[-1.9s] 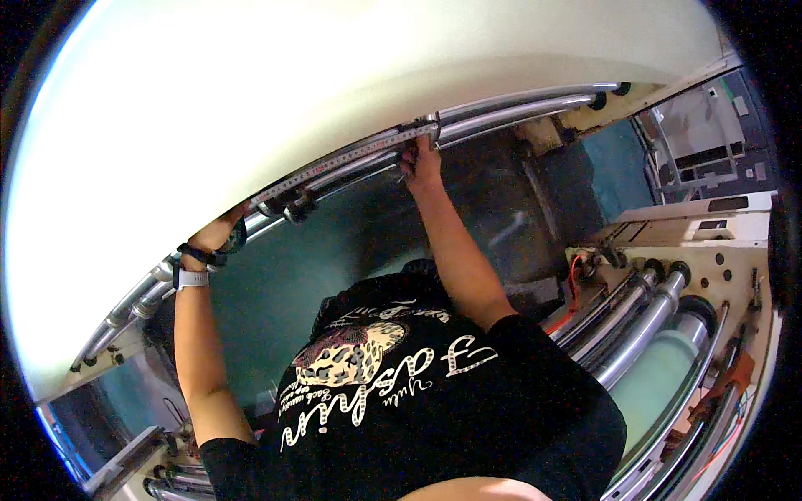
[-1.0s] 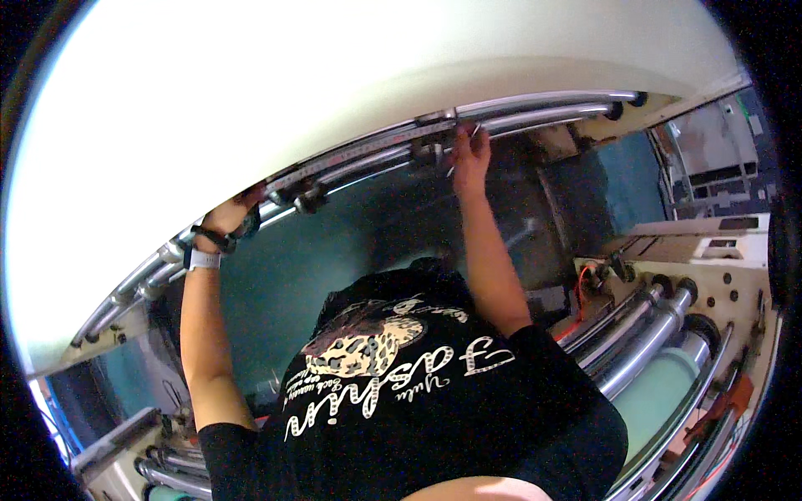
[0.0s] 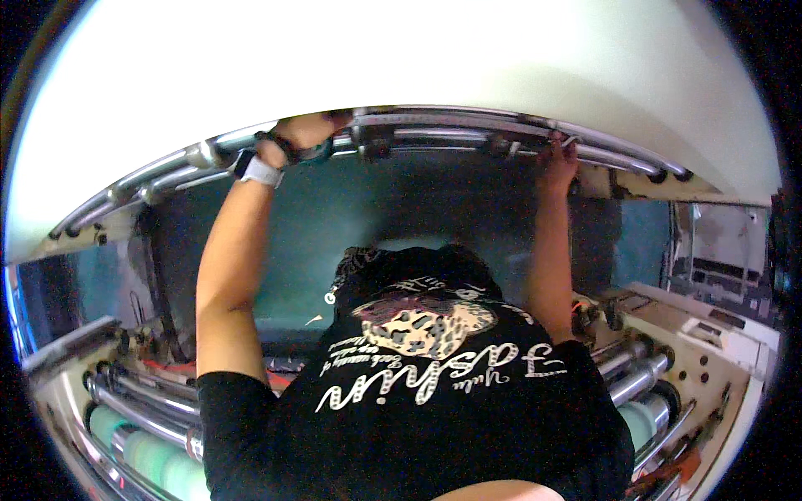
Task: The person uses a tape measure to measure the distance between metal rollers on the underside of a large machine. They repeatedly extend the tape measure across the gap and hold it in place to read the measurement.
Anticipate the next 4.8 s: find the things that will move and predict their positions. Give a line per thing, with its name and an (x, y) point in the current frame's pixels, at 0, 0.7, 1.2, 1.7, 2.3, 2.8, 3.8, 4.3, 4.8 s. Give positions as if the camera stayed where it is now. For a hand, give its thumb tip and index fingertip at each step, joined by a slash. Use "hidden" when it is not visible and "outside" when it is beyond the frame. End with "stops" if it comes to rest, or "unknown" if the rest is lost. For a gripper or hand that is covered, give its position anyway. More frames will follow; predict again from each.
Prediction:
metal hex key: (561, 145) (502, 164) (530, 153) (560, 141) (561, 141) (567, 146) (563, 148) stops
left hand: (350, 118)/(348, 100) (332, 123)/(330, 114) (331, 121)/(333, 106) (351, 117)/(347, 103) (350, 119)/(348, 107) (350, 116)/(350, 108) (351, 114)/(349, 114) (350, 117)/(348, 118) (341, 116)/(339, 114)
right hand: (553, 133)/(557, 137) (531, 136)/(515, 140) (542, 128)/(544, 134) (556, 131)/(559, 137) (557, 133)/(556, 127) (558, 137)/(560, 130) (561, 129)/(559, 126) (561, 131)/(559, 127) (563, 139)/(559, 140)

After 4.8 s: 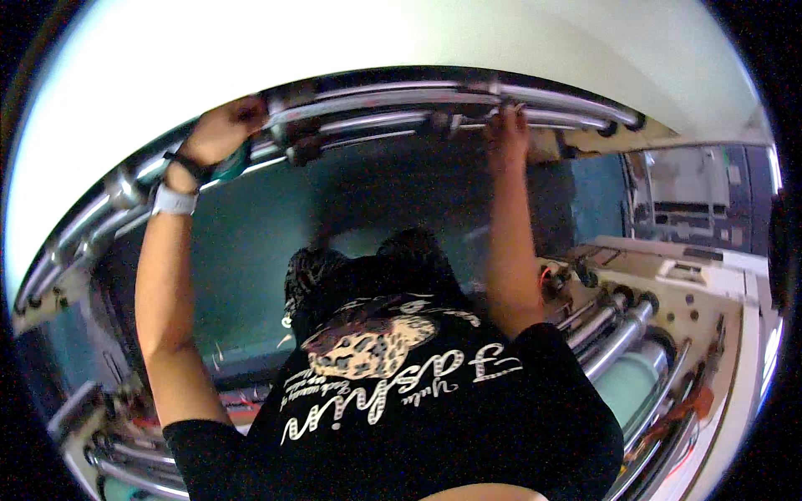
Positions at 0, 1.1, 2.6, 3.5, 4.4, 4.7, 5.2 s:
metal hex key: (506, 113) (460, 135) (464, 133) (458, 142) (507, 116) stops
right hand: (512, 107)/(507, 108) (483, 106)/(469, 114) (492, 116)/(474, 119) (488, 112)/(467, 113) (503, 98)/(509, 105) stops

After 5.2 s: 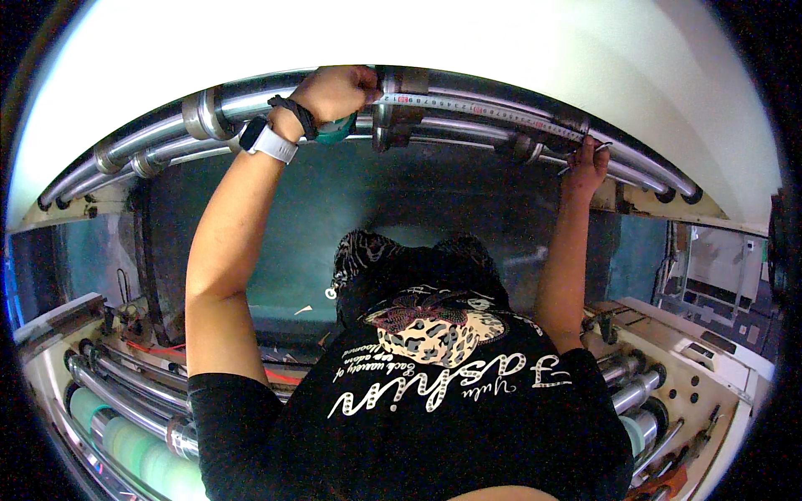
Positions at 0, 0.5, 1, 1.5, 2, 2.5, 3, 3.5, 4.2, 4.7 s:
metal hex key: (586, 158) (586, 158) (587, 153) (534, 179) (537, 177) (583, 167) (587, 157) stops
right hand: (589, 137)/(591, 145) (588, 139)/(590, 147) (586, 143)/(587, 144) (568, 148)/(548, 145) (565, 147)/(549, 145) (584, 147)/(584, 152) (582, 141)/(586, 148) stops

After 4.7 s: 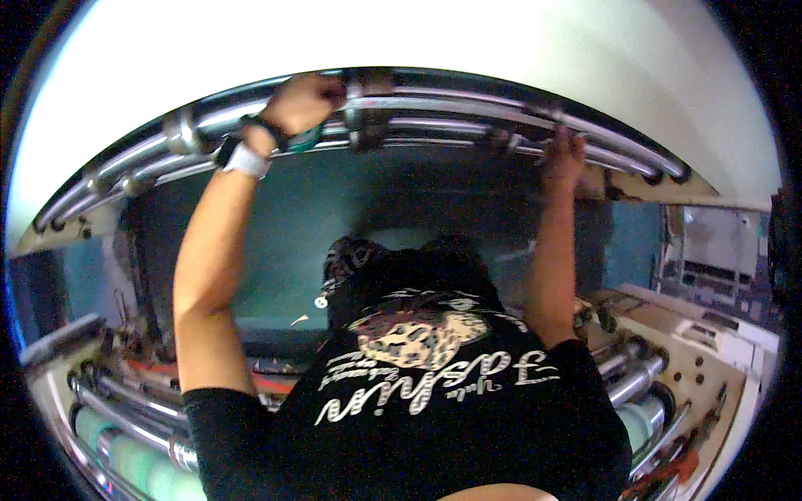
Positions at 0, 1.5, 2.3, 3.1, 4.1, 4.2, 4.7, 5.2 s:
metal hex key: (565, 145) (559, 146) (561, 147) (507, 163) (506, 161) (508, 165) (562, 138) (565, 139)
left hand: (341, 101)/(338, 98) (344, 102)/(338, 102) (344, 102)/(340, 101) (331, 102)/(324, 105) (332, 101)/(323, 106) (333, 101)/(324, 106) (331, 102)/(326, 103) (342, 105)/(340, 101)
right hand: (558, 127)/(563, 132) (561, 128)/(563, 134) (563, 128)/(565, 135) (543, 133)/(522, 131) (541, 131)/(523, 133) (543, 133)/(527, 136) (555, 129)/(556, 135) (561, 129)/(563, 136)

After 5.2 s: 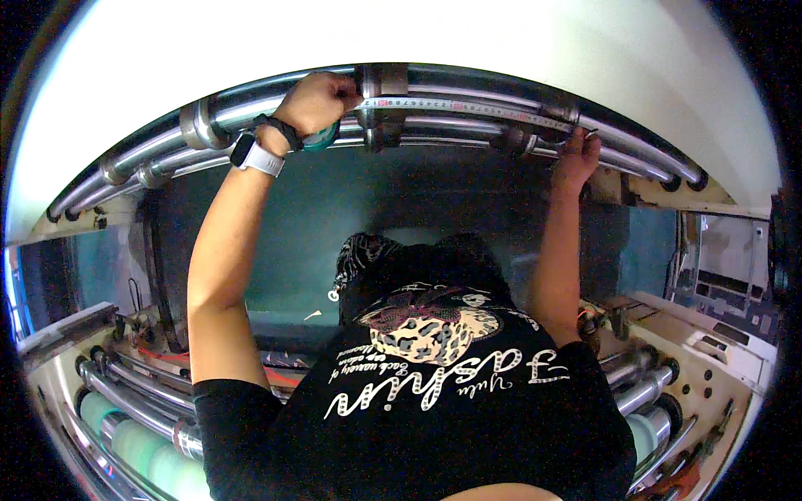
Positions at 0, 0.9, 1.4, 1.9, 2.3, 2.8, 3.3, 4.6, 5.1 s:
metal hex key: (580, 140) (578, 139) (578, 139) (579, 139) (581, 141) (580, 163) (572, 129) (570, 139) (570, 140)
right hand: (576, 130)/(579, 137) (577, 126)/(578, 138) (577, 127)/(579, 138) (579, 127)/(580, 140) (579, 128)/(581, 140) (592, 139)/(586, 143) (563, 130)/(565, 130) (573, 125)/(572, 128) (574, 125)/(573, 129)

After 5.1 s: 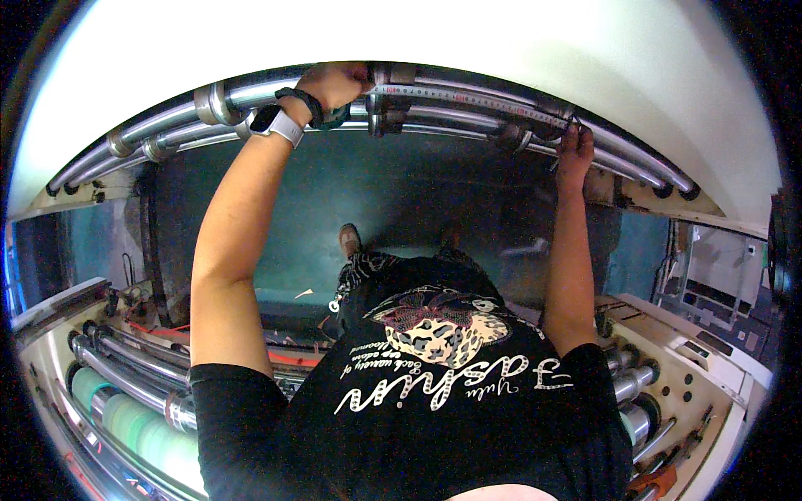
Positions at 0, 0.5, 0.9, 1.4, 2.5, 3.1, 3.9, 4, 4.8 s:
metal hex key: (566, 140) (566, 140) (568, 140) (571, 143) (576, 143) (523, 163) (523, 164) (523, 165) (573, 143)
right hand: (571, 127)/(570, 130) (570, 126)/(570, 132) (570, 124)/(570, 130) (577, 125)/(576, 130) (579, 131)/(579, 132) (557, 133)/(544, 131) (555, 133)/(542, 128) (555, 133)/(542, 128) (572, 132)/(572, 136)

